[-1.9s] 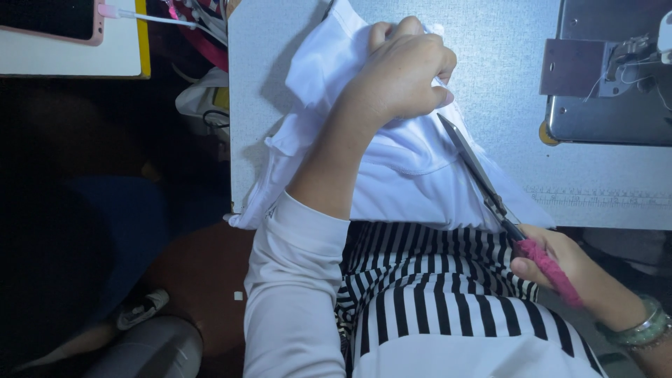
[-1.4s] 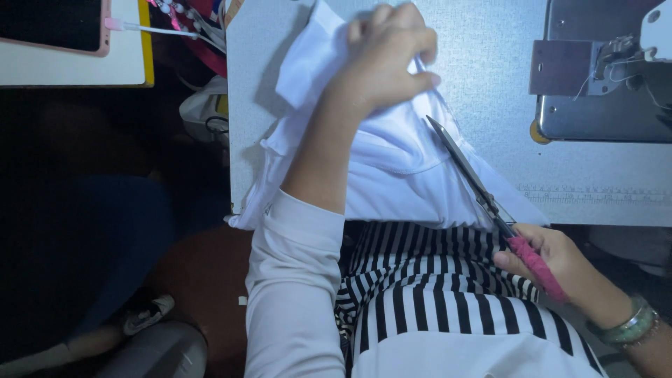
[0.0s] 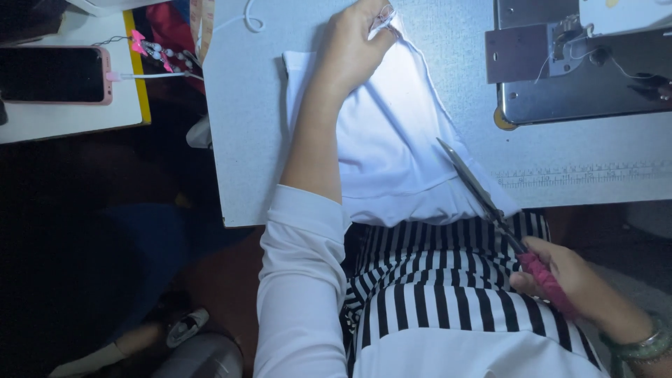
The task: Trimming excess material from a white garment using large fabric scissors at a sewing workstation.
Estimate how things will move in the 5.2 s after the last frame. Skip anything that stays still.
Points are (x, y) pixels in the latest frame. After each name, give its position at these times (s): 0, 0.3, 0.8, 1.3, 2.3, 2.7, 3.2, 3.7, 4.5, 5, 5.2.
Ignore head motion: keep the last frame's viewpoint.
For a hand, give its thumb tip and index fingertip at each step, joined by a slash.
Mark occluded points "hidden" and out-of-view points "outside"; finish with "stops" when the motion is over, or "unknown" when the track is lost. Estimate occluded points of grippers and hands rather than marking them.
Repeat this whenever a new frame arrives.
white garment: (394, 142) (392, 143) (390, 142) (385, 143) (384, 143) (384, 144) (381, 143) (384, 143) (372, 143) stops
large fabric scissors with pink-wrapped handle: (497, 218) (494, 218) (490, 217) (483, 211) (473, 196) (469, 188) (456, 176) (455, 175) (437, 152) stops
left hand: (392, 29)/(392, 22) (388, 27)/(379, 30) (383, 27)/(371, 29) (378, 25)/(352, 26) (377, 29)/(356, 29) (376, 29)/(358, 29) (375, 28)/(355, 28) (375, 28)/(355, 30) (342, 31)/(361, 30) (337, 42)/(364, 28) (345, 43)/(363, 29)
right hand: (504, 279)/(520, 276) (499, 275)/(523, 281) (497, 276)/(523, 282) (489, 266)/(515, 275) (478, 247)/(503, 257) (476, 238)/(476, 240) (468, 225)/(489, 239) (464, 224)/(489, 235) (450, 199)/(475, 216) stops

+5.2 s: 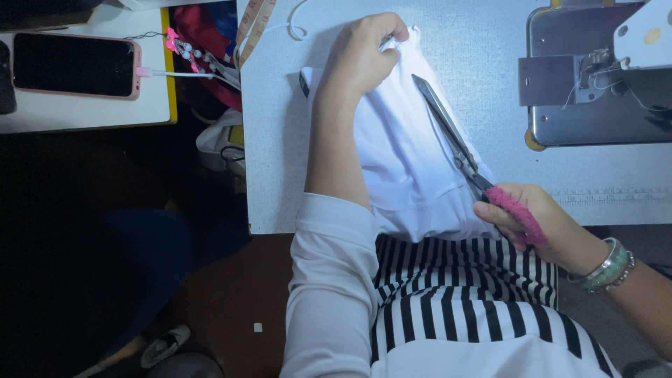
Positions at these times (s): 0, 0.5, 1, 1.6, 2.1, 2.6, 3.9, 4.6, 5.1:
white garment: (402, 152) (403, 154) (402, 155) (402, 157) (403, 161) (397, 160) (397, 161) (390, 159) (392, 159)
large fabric scissors with pink-wrapped handle: (465, 165) (458, 149) (457, 152) (454, 151) (450, 140) (439, 132) (448, 137) stops
left hand: (384, 54)/(403, 41) (376, 57)/(407, 32) (375, 55)/(405, 33) (374, 57)/(404, 34) (368, 52)/(404, 29) (367, 50)/(400, 31) (352, 55)/(394, 42) (374, 61)/(399, 30) (377, 59)/(402, 24)
right hand: (478, 208)/(505, 222) (467, 189)/(499, 210) (470, 193)/(503, 218) (463, 192)/(493, 208) (456, 179)/(487, 195) (450, 169)/(474, 184) (465, 172)/(493, 195) (463, 180)/(485, 196) (463, 180)/(487, 192)

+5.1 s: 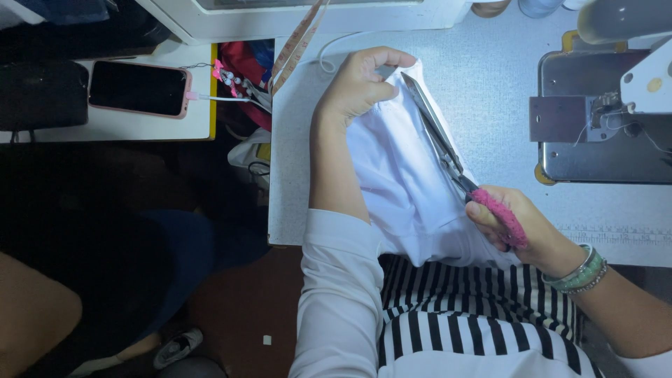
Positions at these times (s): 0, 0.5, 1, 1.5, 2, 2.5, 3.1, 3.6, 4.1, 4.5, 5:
large fabric scissors with pink-wrapped handle: (452, 166) (454, 166) (454, 160) (446, 150) (446, 152) (445, 154) (435, 135) (491, 140) (506, 130) (502, 118) (502, 118)
strip of white fabric: hidden hidden hidden hidden hidden hidden hidden (454, 159) (454, 157) (455, 149) outside
left hand: (391, 94)/(415, 65) (397, 90)/(419, 59) (400, 90)/(418, 58) (397, 89)/(416, 60) (401, 91)/(413, 58) (400, 93)/(408, 62) (404, 94)/(411, 64) (398, 91)/(412, 54) (395, 86)/(412, 46) (393, 79)/(405, 36) (392, 83)/(403, 51)
right hand: (467, 208)/(491, 221) (464, 209)/(492, 223) (470, 205)/(487, 220) (462, 194)/(480, 209) (460, 197)/(481, 211) (459, 202)/(480, 210) (449, 184)/(471, 196) (486, 192)/(528, 200) (496, 183)/(546, 186) (483, 212)/(479, 197) (671, 235)/outside

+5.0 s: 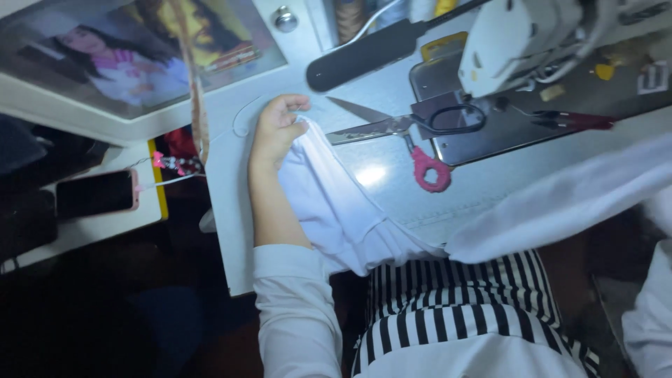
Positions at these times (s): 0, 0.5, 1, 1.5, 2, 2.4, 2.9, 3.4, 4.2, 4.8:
white garment: (336, 210) (339, 214) (334, 217) (333, 216) (343, 215) (342, 219) (339, 223) (345, 225) (338, 219) (332, 217)
strip of white fabric: (562, 205) (490, 157) outside outside hidden hidden hidden hidden hidden hidden
small red thread snips: (572, 120) (572, 120) (572, 120) (572, 120) (572, 120) (565, 121) (555, 123) (466, 125) (291, 129) (312, 114)
left hand: (307, 127)/(305, 99) (306, 128)/(300, 104) (299, 130)/(294, 107) (303, 134)/(299, 113) (303, 120)/(289, 95) (290, 114)/(279, 96) (287, 120)/(293, 123) (298, 129)/(304, 132) (253, 104)/(257, 106) (304, 117)/(302, 115)
right hand: (551, 187)/(552, 158) (513, 179)/(499, 169) outside outside (575, 195)/(570, 179) (528, 143)/(531, 122) (565, 132)/(563, 113) unknown

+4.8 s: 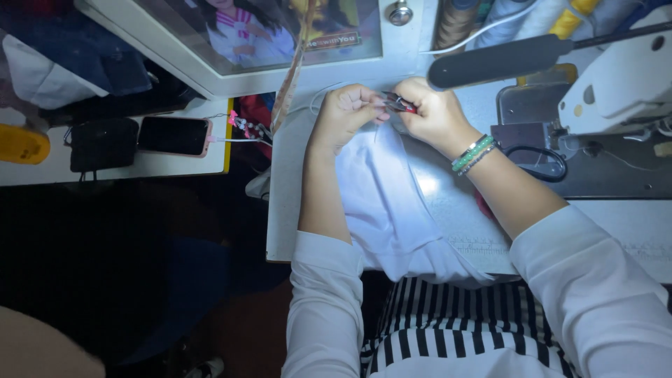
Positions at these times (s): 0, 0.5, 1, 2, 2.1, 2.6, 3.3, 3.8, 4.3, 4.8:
white garment: (383, 210) (386, 205) (376, 203) (379, 211) (379, 205) (396, 211) (388, 234) (364, 179) (365, 169) (358, 140)
small red thread snips: (400, 103) hidden hidden hidden outside (671, 234) (652, 237) stops
left hand: (388, 105)/(386, 103) (379, 135)/(378, 112) (380, 143)/(378, 119) (376, 130)/(370, 117) (377, 129)/(372, 118) (390, 110)/(389, 105) (414, 299)/(361, 274) (277, 195)/(277, 185) (287, 109)/(278, 95) (391, 133)/(403, 127)

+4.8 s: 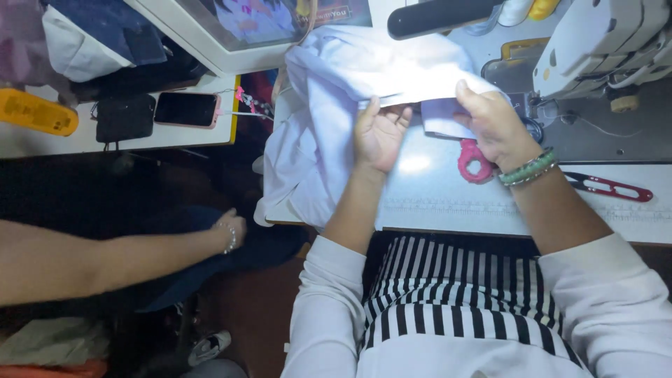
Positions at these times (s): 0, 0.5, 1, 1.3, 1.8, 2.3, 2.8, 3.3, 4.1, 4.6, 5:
large fabric scissors with pink-wrapped handle: (475, 136) (475, 136) (479, 157) (482, 182) (531, 239) (530, 136) (484, 204) (448, 188) (427, 157) stops
left hand: (374, 95)/(386, 91) (411, 90)/(424, 98) (383, 84)/(392, 71) (377, 81)/(395, 68) (392, 90)/(404, 83) (399, 103)/(407, 94) (402, 107)/(401, 113) (386, 100)/(400, 98) (400, 102)/(411, 108) (400, 112)/(407, 110) (400, 116)/(407, 119)
right hand: (461, 82)/(448, 88) (489, 155)/(499, 128) (500, 203)/(491, 189) (519, 234)/(512, 218) (547, 292)/(568, 298) (524, 190)/(554, 198) (492, 262)/(499, 263) (460, 236)/(467, 245) (436, 196)/(442, 214) stops

